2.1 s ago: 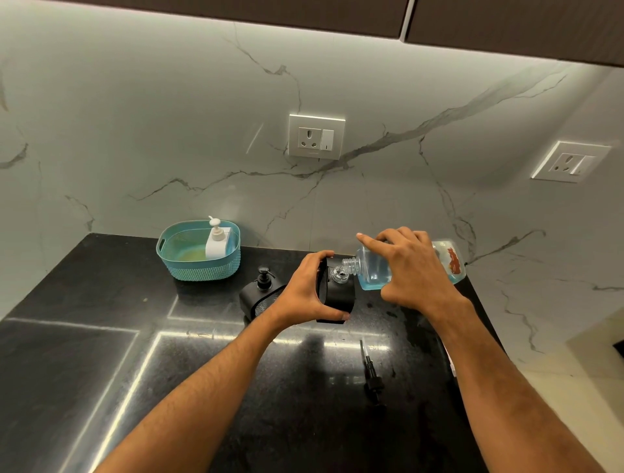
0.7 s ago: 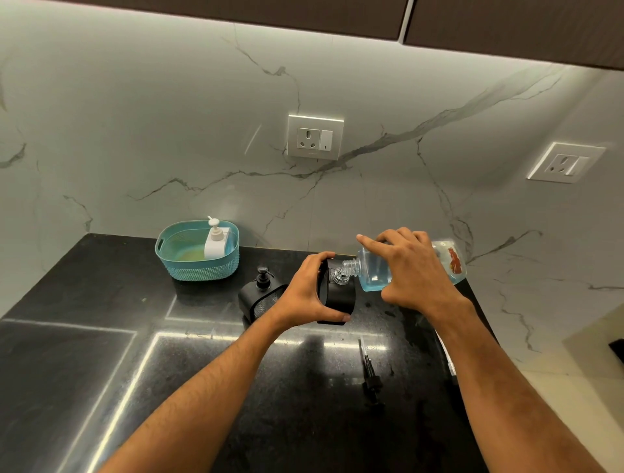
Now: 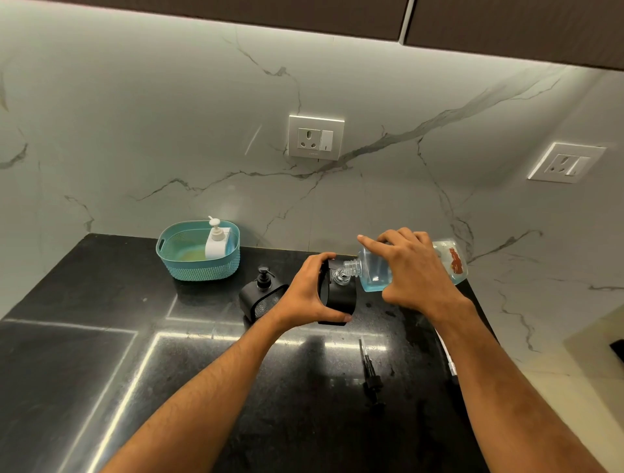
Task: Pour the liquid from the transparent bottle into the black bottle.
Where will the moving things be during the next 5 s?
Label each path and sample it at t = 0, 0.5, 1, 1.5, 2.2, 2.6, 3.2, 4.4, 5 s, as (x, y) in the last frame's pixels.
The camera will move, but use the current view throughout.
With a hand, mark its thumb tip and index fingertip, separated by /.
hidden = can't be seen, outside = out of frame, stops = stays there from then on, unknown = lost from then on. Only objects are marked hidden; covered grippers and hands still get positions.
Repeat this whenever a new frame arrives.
black dispenser bottle: (339, 293) (339, 293) (340, 293) (340, 294) (340, 293) (339, 291) (342, 295) (330, 328) (329, 327)
transparent bottle with blue liquid: (396, 266) (396, 267) (397, 266) (398, 268) (392, 274) (381, 275) (398, 290) (409, 318) (411, 319)
left hand: (352, 319)/(336, 257) (351, 317)/(336, 257) (353, 318)/(337, 257) (353, 319)/(338, 258) (353, 319)/(336, 257) (353, 314)/(336, 255) (355, 320)/(337, 260) (340, 356)/(325, 299) (338, 353)/(323, 295)
right hand: (384, 288)/(364, 235) (385, 287)/(364, 234) (385, 288)/(365, 234) (385, 288)/(365, 235) (385, 292)/(367, 238) (378, 299)/(368, 241) (378, 305)/(392, 255) (395, 333)/(406, 286) (399, 338)/(412, 284)

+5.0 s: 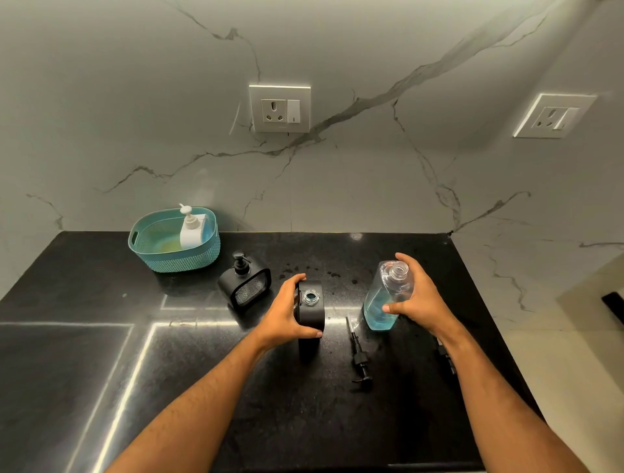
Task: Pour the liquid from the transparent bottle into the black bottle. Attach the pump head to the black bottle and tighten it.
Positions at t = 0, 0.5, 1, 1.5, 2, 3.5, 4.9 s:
black dispenser bottle: (310, 309) (310, 310) (310, 311) (310, 311) (310, 311) (304, 305) (293, 303)
black pump head with short tube: (360, 357) (360, 357) (360, 357) (360, 357) (360, 357) (348, 300) (305, 273)
left hand: (322, 334)/(305, 277) (326, 332)/(302, 275) (326, 332)/(297, 276) (324, 342)/(290, 289) (345, 372)/(328, 322) (313, 327)/(294, 292) (288, 321)/(291, 288)
right hand: (382, 313)/(394, 258) (381, 317)/(406, 263) (381, 332)/(406, 283) (376, 349)/(402, 310) (363, 364)/(375, 336) (344, 312)/(349, 296) (304, 284)/(299, 262)

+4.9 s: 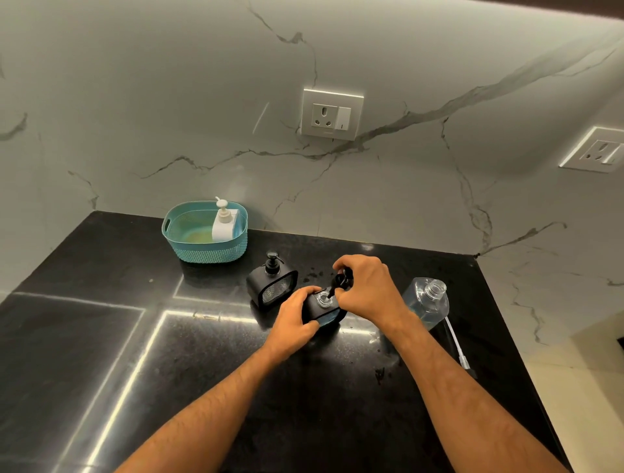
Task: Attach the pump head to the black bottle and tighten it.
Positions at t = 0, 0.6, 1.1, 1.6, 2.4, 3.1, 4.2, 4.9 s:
black pump head with short tube: (340, 281) (329, 288) stops
left hand: (315, 326)/(320, 293) (323, 323)/(321, 293) stops
right hand: (339, 291)/(335, 269) (331, 300)/(323, 276) (320, 302)/(324, 286) (327, 305)/(325, 269) (323, 310)/(331, 274) (323, 312)/(329, 284) (321, 309)/(326, 286) (324, 309)/(325, 292)

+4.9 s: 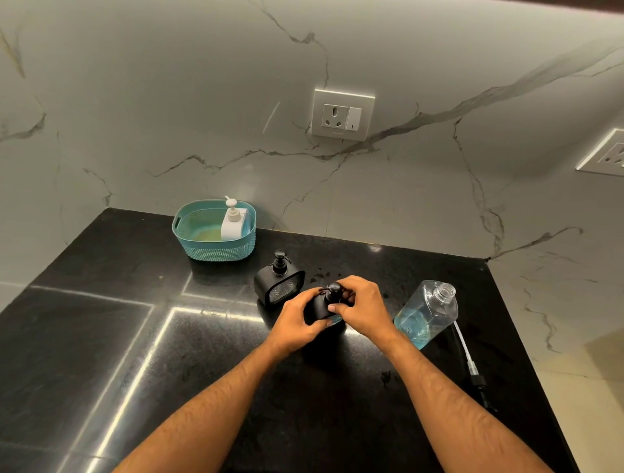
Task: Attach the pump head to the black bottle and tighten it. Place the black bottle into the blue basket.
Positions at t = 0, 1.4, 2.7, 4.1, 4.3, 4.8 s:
black pump head with long white tube: (474, 370) (474, 370) hidden (486, 358) (488, 357) (531, 312)
left hand: (331, 319)/(327, 291) (330, 318)/(327, 290) (422, 302)/(406, 251) (447, 327)/(433, 286) (446, 326)/(433, 286) (450, 330)/(431, 283)
right hand: (330, 309)/(332, 292) (325, 306)/(337, 298) (416, 285)/(434, 262) (465, 371)/(477, 359) (468, 370)/(479, 358) (499, 315)/(513, 310)

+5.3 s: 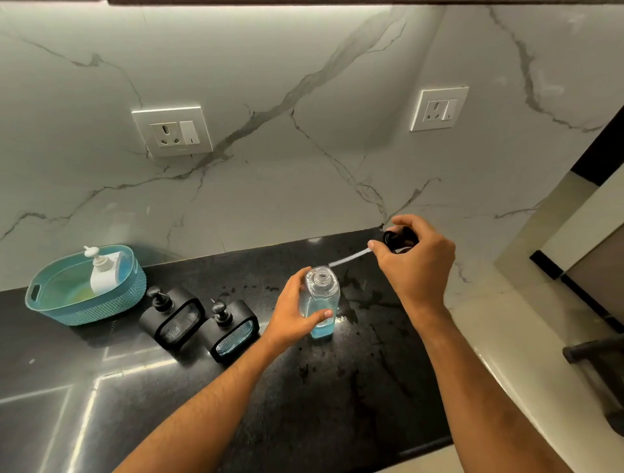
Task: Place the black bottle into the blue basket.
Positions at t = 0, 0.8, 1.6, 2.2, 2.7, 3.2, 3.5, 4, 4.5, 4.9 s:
black pump head with long white tube: (386, 242) (381, 208) (326, 252) (323, 267) stops
right hand: (369, 239)/(393, 222) (365, 198)/(402, 178) (311, 264)/(330, 218) (312, 279)/(329, 235) (313, 286)/(328, 256) (320, 283)/(327, 255) (321, 284)/(330, 261) (318, 281)/(326, 260) (320, 283)/(329, 265) (320, 280)/(326, 256)

